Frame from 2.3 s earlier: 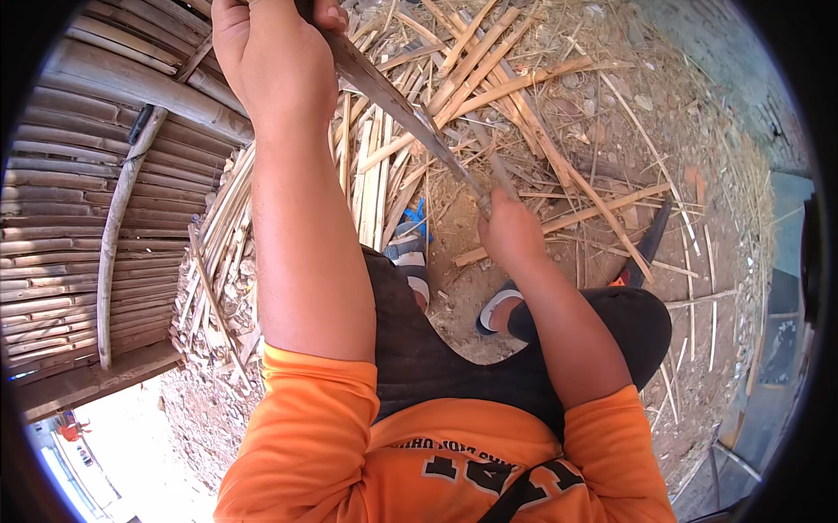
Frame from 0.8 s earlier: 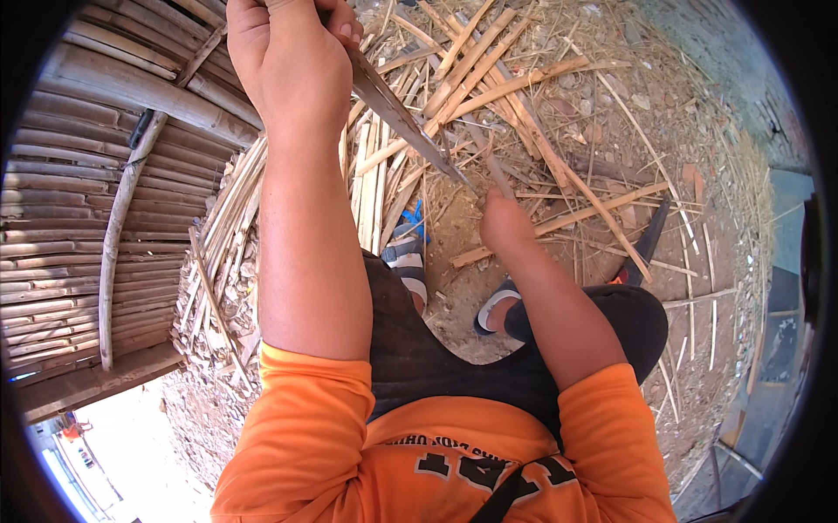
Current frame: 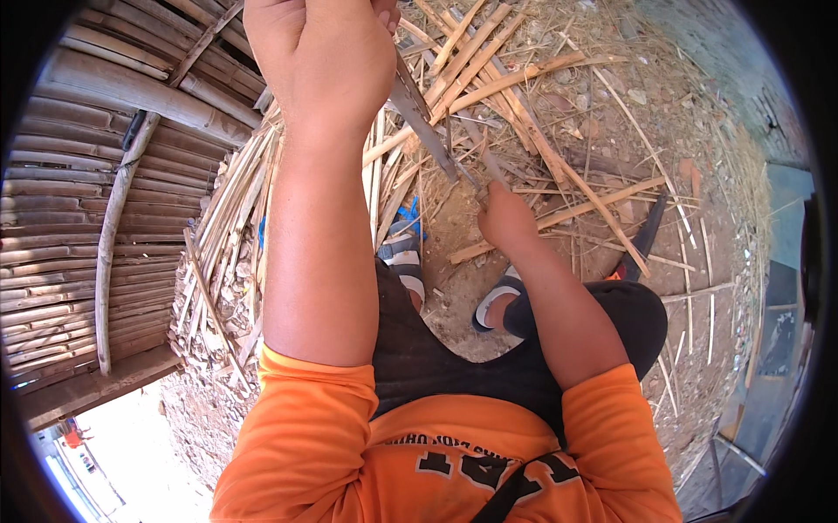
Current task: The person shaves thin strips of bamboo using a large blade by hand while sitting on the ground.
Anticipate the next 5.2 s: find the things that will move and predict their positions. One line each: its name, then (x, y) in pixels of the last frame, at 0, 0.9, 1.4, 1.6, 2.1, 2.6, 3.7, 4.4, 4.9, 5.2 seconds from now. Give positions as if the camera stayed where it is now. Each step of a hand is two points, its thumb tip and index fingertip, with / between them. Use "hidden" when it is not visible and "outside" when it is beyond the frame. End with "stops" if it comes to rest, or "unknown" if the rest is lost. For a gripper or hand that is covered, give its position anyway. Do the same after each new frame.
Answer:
machete with wooden handle: (465, 177) (454, 168) (452, 153) (444, 143) (469, 198) (446, 155) (465, 104) (456, 178) (454, 173) (453, 163)
weathered grey-backed bamboo strip: (414, 111) (395, 115) (387, 116) (381, 112) (386, 125) (385, 117) (377, 106) (382, 111) (387, 113) (389, 117)
right hand: (484, 214)/(495, 198) (463, 208)/(482, 198) (461, 187)/(461, 195) (458, 182)/(454, 191) (483, 231)/(490, 219) (462, 209)/(473, 197) (462, 164)/(477, 147) (469, 218)/(479, 197) (472, 217)/(486, 200) (474, 213)/(490, 194)

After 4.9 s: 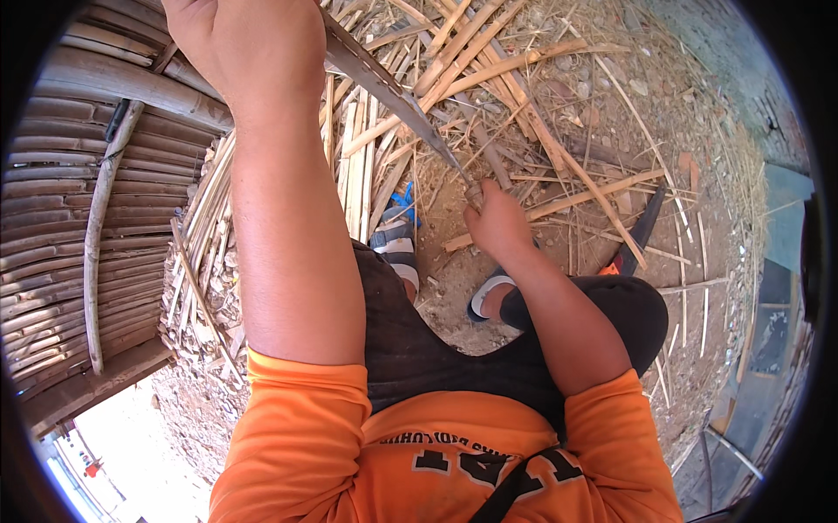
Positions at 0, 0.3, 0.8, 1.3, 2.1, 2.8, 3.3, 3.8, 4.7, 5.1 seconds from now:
machete with wooden handle: (452, 160) (452, 149) (458, 170) (453, 123) (465, 101) (471, 160) (443, 182) (430, 152) (441, 179) (450, 201)
weathered grey-backed bamboo strip: (390, 95) (392, 100) (395, 108) (389, 100) (391, 95) (391, 91) (378, 118) (357, 112) (349, 113) (331, 124)
right hand: (470, 205)/(486, 188) (473, 202)/(490, 182) (474, 215)/(486, 201) (469, 192)/(482, 176) (474, 178)/(488, 151) (482, 214)/(490, 209) (460, 221)/(469, 214) (451, 209)/(461, 194) (457, 224)/(467, 217) (464, 233)/(476, 224)

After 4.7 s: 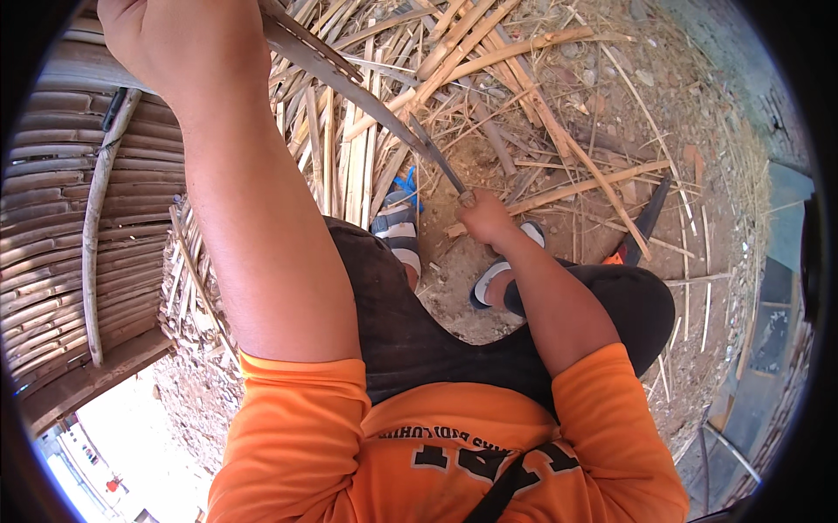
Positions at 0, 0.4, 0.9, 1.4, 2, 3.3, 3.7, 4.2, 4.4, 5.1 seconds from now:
machete with wooden handle: (443, 163) (452, 186) (475, 161) (438, 78) (454, 173) (439, 166) (417, 98) (430, 159) (432, 165) (423, 168)
weathered grey-backed bamboo strip: (347, 85) (328, 99) (330, 90) (317, 90) (324, 91) (319, 98) (325, 98) (337, 91) (337, 93) (330, 100)
right hand: (459, 210)/(469, 203) (466, 218)/(478, 209) (472, 204)/(476, 205) (461, 157)/(469, 141) (472, 222)/(481, 206) (457, 218)/(469, 207) (435, 183)/(449, 163) (455, 205)/(466, 191) (455, 213)/(466, 198) (450, 217)/(462, 200)

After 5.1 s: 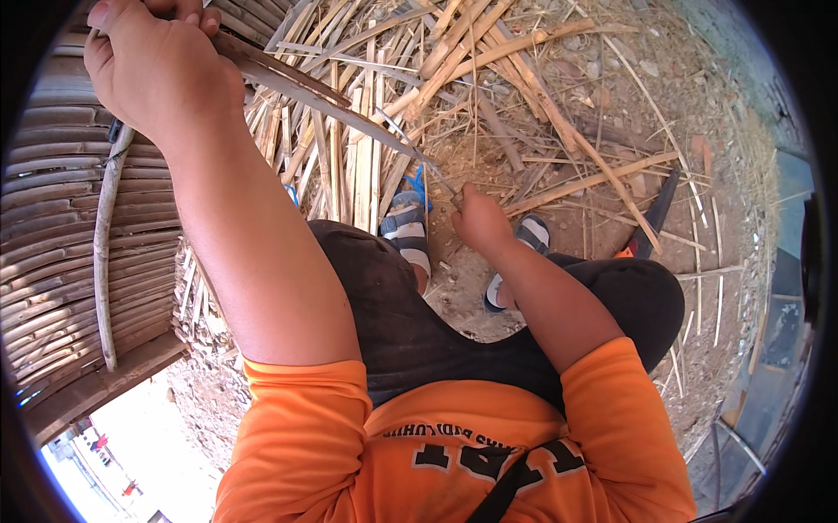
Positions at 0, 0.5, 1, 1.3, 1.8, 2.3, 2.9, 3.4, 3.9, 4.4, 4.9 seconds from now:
machete with wooden handle: (429, 167) (433, 91) (448, 156) (494, 98) (654, 79) (708, 98) (711, 101) hidden hidden hidden (769, 127)
weathered grey-backed bamboo strip: (327, 105) (328, 99) (318, 102) (270, 94) (336, 52) (381, 14) (402, 9) (586, 62) (648, 36) hidden hidden
left hand: (115, 5)/outside (111, 16)/(138, 6) (105, 24)/(134, 16) (29, 153)/(42, 131) (55, 197)/(53, 181) (100, 146)/(108, 128) (97, 157)/(105, 123) (207, 19)/(201, 28) (519, 112)/(518, 99) unknown
right hand: (458, 215)/(469, 198) (449, 182)/(463, 161) (468, 205)/(478, 196) (484, 156)/(489, 153) (609, 63)/(605, 77) (670, 69)/(659, 59) (675, 71)/(669, 66) (736, 81)/(734, 79) (690, 49)/(691, 58) (773, 110)/(759, 108) (741, 114)/(734, 119)

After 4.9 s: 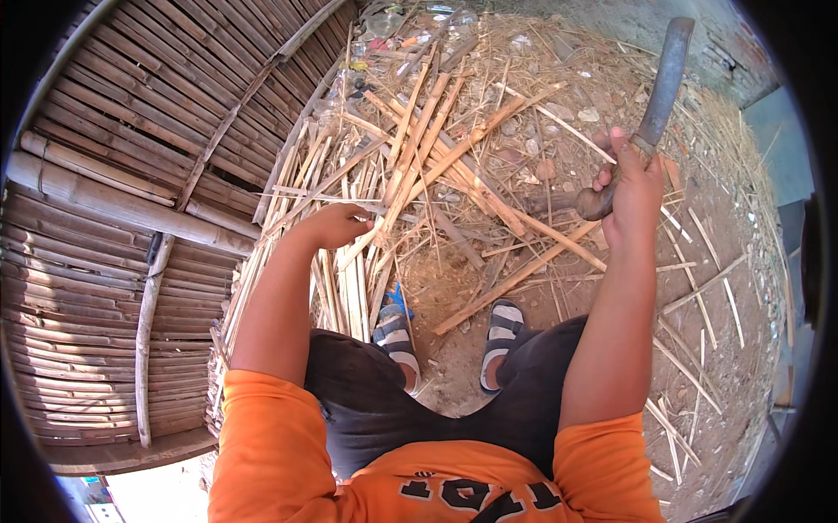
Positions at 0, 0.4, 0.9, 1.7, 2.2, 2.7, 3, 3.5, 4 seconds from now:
machete with wooden handle: (655, 115) (552, 131) (496, 192) (503, 205) (536, 171) (540, 176) (528, 125) (458, 115) (386, 210)
golden bamboo strip: (424, 152) (424, 152) (424, 152) (424, 152) (426, 162) (393, 158) (329, 119) (286, 173) (295, 255)
left hand: (372, 225)/(364, 215) (347, 231)/(349, 222) (323, 242)/(322, 231) (331, 239)/(331, 231) (377, 235)/(363, 242) (339, 216)/(334, 222) (246, 133)/(239, 127) (158, 164)/(161, 168) (142, 175)/(179, 179)
right hand: (614, 129)/(619, 136) (532, 177)/(543, 175) (508, 230)/(518, 219) (529, 215)/(534, 203) (555, 213)/(564, 194) (554, 215)/(566, 202) (549, 177)/(559, 163) (464, 215)/(481, 197) (413, 285)/(433, 261)

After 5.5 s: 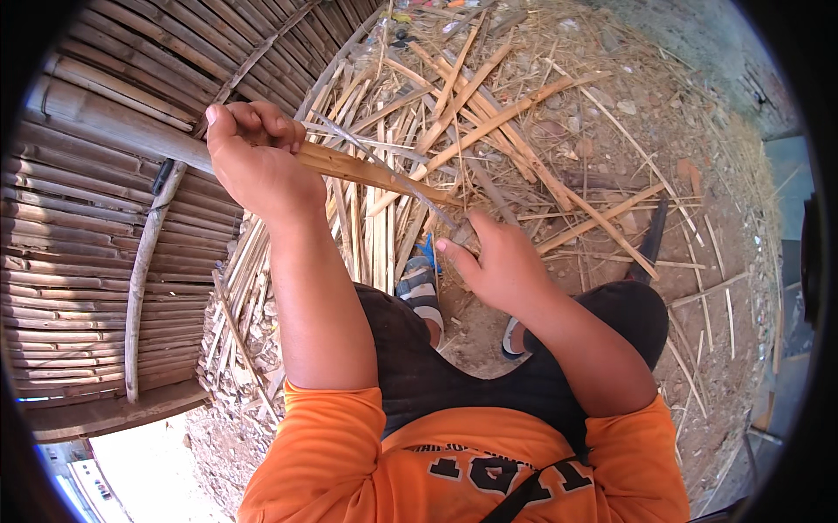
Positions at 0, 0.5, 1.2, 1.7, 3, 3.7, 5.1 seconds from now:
machete with wooden handle: (409, 187) (432, 200) (458, 187) (435, 205) (415, 205) (437, 219) (449, 184)
golden bamboo strip: (364, 173) (359, 173) (356, 176) (353, 173) (357, 175) (345, 180) (349, 177)
left hand: (209, 112)/(246, 122) (206, 116)/(245, 129) (198, 124)/(234, 134) (190, 129)/(224, 137) (182, 116)/(221, 136) (179, 123)/(211, 136) (187, 113)/(218, 123)
right hand: (445, 246)/(473, 235) (455, 237)/(482, 232) (471, 227)/(491, 229) (457, 249)/(477, 246) (440, 253)/(457, 247) (457, 261)/(471, 256) (452, 225)/(469, 228)

